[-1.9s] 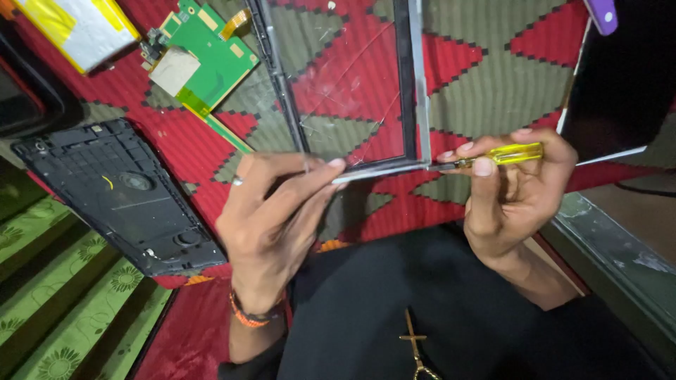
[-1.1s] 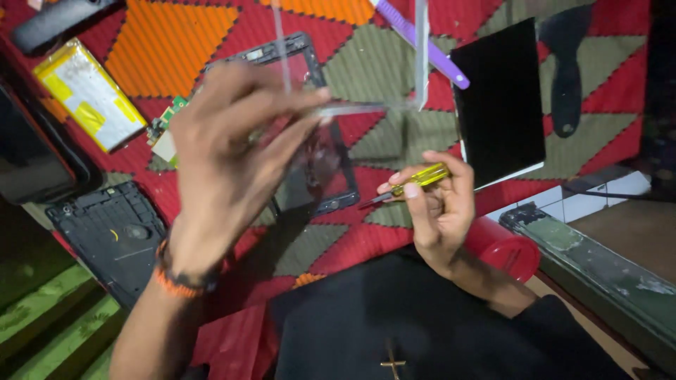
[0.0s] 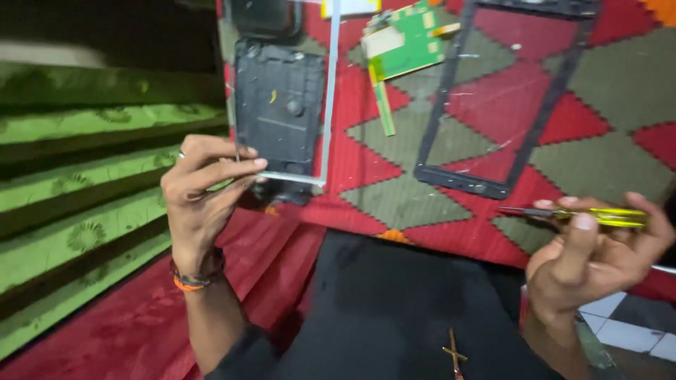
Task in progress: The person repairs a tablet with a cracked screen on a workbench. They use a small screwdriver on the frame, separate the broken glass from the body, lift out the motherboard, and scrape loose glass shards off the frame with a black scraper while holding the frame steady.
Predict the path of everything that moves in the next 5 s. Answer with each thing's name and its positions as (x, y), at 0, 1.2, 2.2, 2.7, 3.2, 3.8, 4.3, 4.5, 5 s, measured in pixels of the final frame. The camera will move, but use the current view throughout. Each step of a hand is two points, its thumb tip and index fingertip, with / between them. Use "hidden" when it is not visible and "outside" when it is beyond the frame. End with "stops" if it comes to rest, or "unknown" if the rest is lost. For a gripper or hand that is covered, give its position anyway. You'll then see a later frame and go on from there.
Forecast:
thin silver rectangular frame: (283, 82) (341, 110) stops
yellow-handled screwdriver: (581, 215) (644, 173) outside outside outside hidden hidden hidden hidden
black tablet frame with cracked glass: (505, 93) (505, 93) (517, 114) (506, 109) (510, 113) (511, 112) (529, 132) (592, 166) outside
green motherboard: (406, 42) (406, 42) (406, 42) (406, 42) (406, 42) (406, 42) (406, 42) (508, 66) outside
left hand: (260, 177)/(257, 155) (422, 148)/(439, 107) (548, 216)/(565, 174) (548, 215)/(558, 196) (549, 222)/(562, 201) (529, 217)/(551, 189) (533, 246)/(567, 221) (494, 139)/(520, 96) (639, 187)/(659, 100)
right hand: (585, 217)/(627, 201) (613, 184)/(654, 169) (636, 182)/(655, 175) outside outside (616, 181)/(627, 172) (580, 201)/(568, 180) (663, 248)/(647, 223) (630, 305)/(660, 286)

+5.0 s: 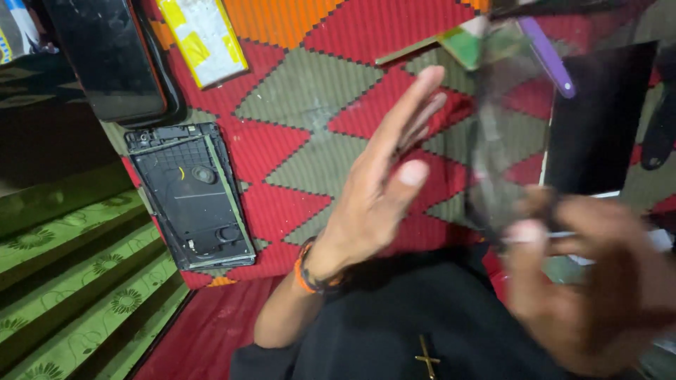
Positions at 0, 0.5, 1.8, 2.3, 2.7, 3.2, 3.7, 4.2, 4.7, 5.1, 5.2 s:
black tablet frame with cracked glass: (533, 121) (348, 159) (357, 156) (361, 154) (358, 153) (386, 167) (403, 175) (389, 171) (383, 161) (379, 160) (378, 160)
green motherboard: (465, 42) (390, 61) (455, 106) (457, 105) (446, 110) (429, 154) (421, 139) (410, 137) stops
left hand: (428, 175)/(416, 93) (360, 214)/(333, 105) (339, 161)/(301, 119) (423, 167)/(357, 101) (406, 173)/(354, 104) (421, 208)/(377, 121) (372, 179)/(386, 127) (365, 159)/(341, 116) (354, 147)/(331, 113) (355, 143)/(341, 115) (357, 145)/(347, 117)
right hand: (523, 237)/(536, 209) (440, 197)/(441, 187) (465, 88)/(480, 64) (462, 102)/(482, 75) (436, 144)/(450, 78) (425, 191)/(440, 105) (413, 173)/(420, 94) (398, 166)/(399, 100) (394, 165)/(398, 101) (391, 166)/(395, 101) (388, 169)/(393, 103)

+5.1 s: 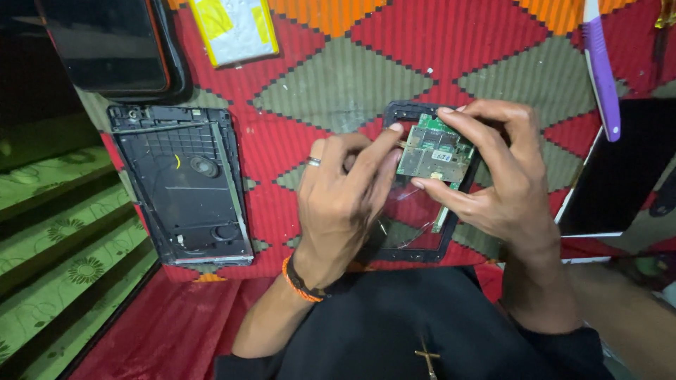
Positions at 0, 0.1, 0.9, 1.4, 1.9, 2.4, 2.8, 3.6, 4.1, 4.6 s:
black tablet frame with cracked glass: (420, 184) (420, 184) (426, 189) stops
green motherboard: (437, 151) (435, 153) (436, 157) (461, 150) (451, 150) (451, 152) stops
left hand: (393, 157)/(390, 127) (395, 160)/(397, 131) (398, 178)/(394, 142) (404, 165)/(396, 132) (404, 164)/(395, 131) (403, 162)/(404, 133) (405, 161)/(407, 133) stops
right hand: (419, 182)/(446, 117) (416, 186)/(444, 119) (424, 200)/(449, 127) (486, 164)/(511, 119) (478, 162)/(499, 127) (475, 163)/(493, 132) (477, 165)/(494, 136) (475, 161)/(497, 133) (479, 157)/(500, 128) (478, 156)/(502, 127)

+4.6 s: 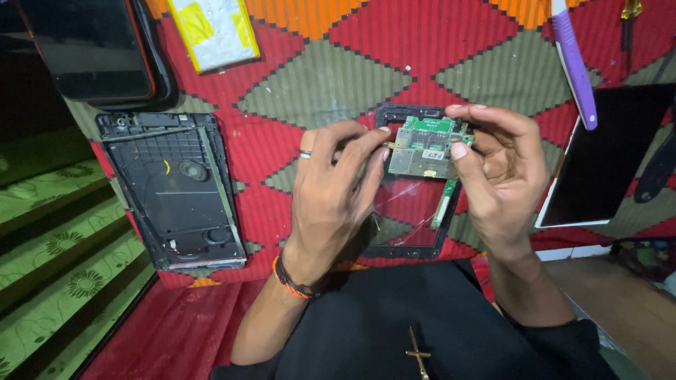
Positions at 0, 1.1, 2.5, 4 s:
black tablet frame with cracked glass: (410, 183) (420, 186) (428, 183) (417, 179)
green motherboard: (428, 148) (430, 147) (396, 155) (320, 128)
left hand: (382, 154)/(384, 128) (382, 154)/(393, 129) (420, 227)/(392, 164) (350, 166)/(347, 126)
right hand: (457, 147)/(478, 116) (459, 147)/(479, 111) (424, 188)/(438, 133) (478, 131)/(481, 108)

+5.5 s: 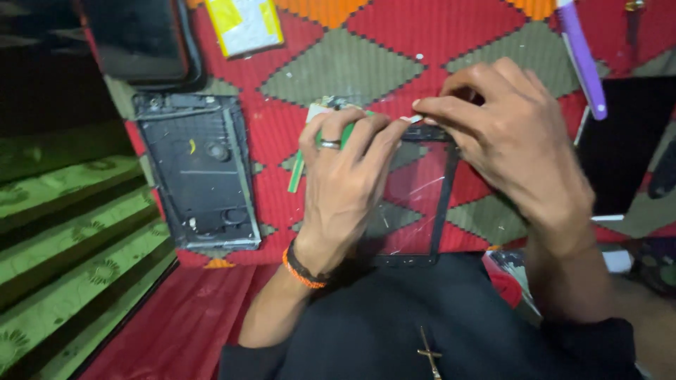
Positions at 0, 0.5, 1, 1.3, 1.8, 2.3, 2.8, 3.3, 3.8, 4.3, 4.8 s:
black tablet frame with cracked glass: (413, 194) (413, 194) (413, 194) (395, 189) (403, 192) (414, 151) (425, 130) (431, 128) (432, 127) (432, 134) (442, 152)
green motherboard: (336, 125) (336, 125) (336, 125) (336, 125) (331, 126) (329, 109) (329, 80) (335, 80) stops
small silver metal piece: (415, 119) hidden hidden hidden (240, 25) stops
left hand: (395, 146)/(403, 116) (370, 174)/(384, 139) (348, 179)/(348, 154) (250, 82)/(247, 64) (338, 164)/(357, 106) (330, 140)/(348, 66) (335, 111)/(342, 53) (385, 151)/(392, 104) (375, 153)/(364, 105) (392, 173)/(374, 122) (372, 162)/(369, 115)
right hand: (440, 125)/(423, 101) (413, 144)/(417, 134) (383, 161)/(384, 148) (414, 144)/(417, 133) (436, 152)/(442, 118) (465, 90)/(464, 70) (484, 69)/(472, 55) (515, 71)/(504, 52) (472, 155)/(489, 127) (469, 148)/(491, 109) (463, 164)/(473, 118)

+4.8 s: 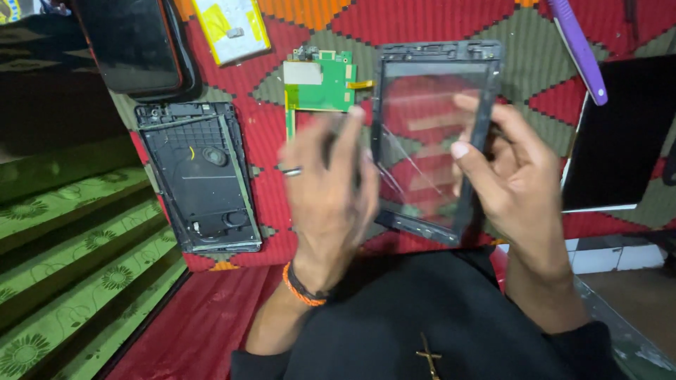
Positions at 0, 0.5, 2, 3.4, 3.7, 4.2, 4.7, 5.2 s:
black tablet frame with cracked glass: (431, 140) (497, 153) (425, 127) (427, 130) (426, 133) (431, 132) (430, 135) (415, 139)
green motherboard: (319, 81) (426, 99) stops
black scraper: (671, 167) (671, 167) (671, 167) (671, 167) (671, 167) (671, 167) outside (561, 171)
left hand: (362, 155)/(352, 108) (419, 173)/(415, 129) (390, 175)/(382, 134) (408, 182)/(399, 123) (409, 180)/(398, 122) (411, 175)/(404, 117) (408, 176)/(400, 115) (436, 184)/(442, 110)
right hand: (457, 151)/(465, 103) (499, 172)/(541, 111) (471, 127)/(481, 80) outside outside outside outside (532, 173)/(539, 175)

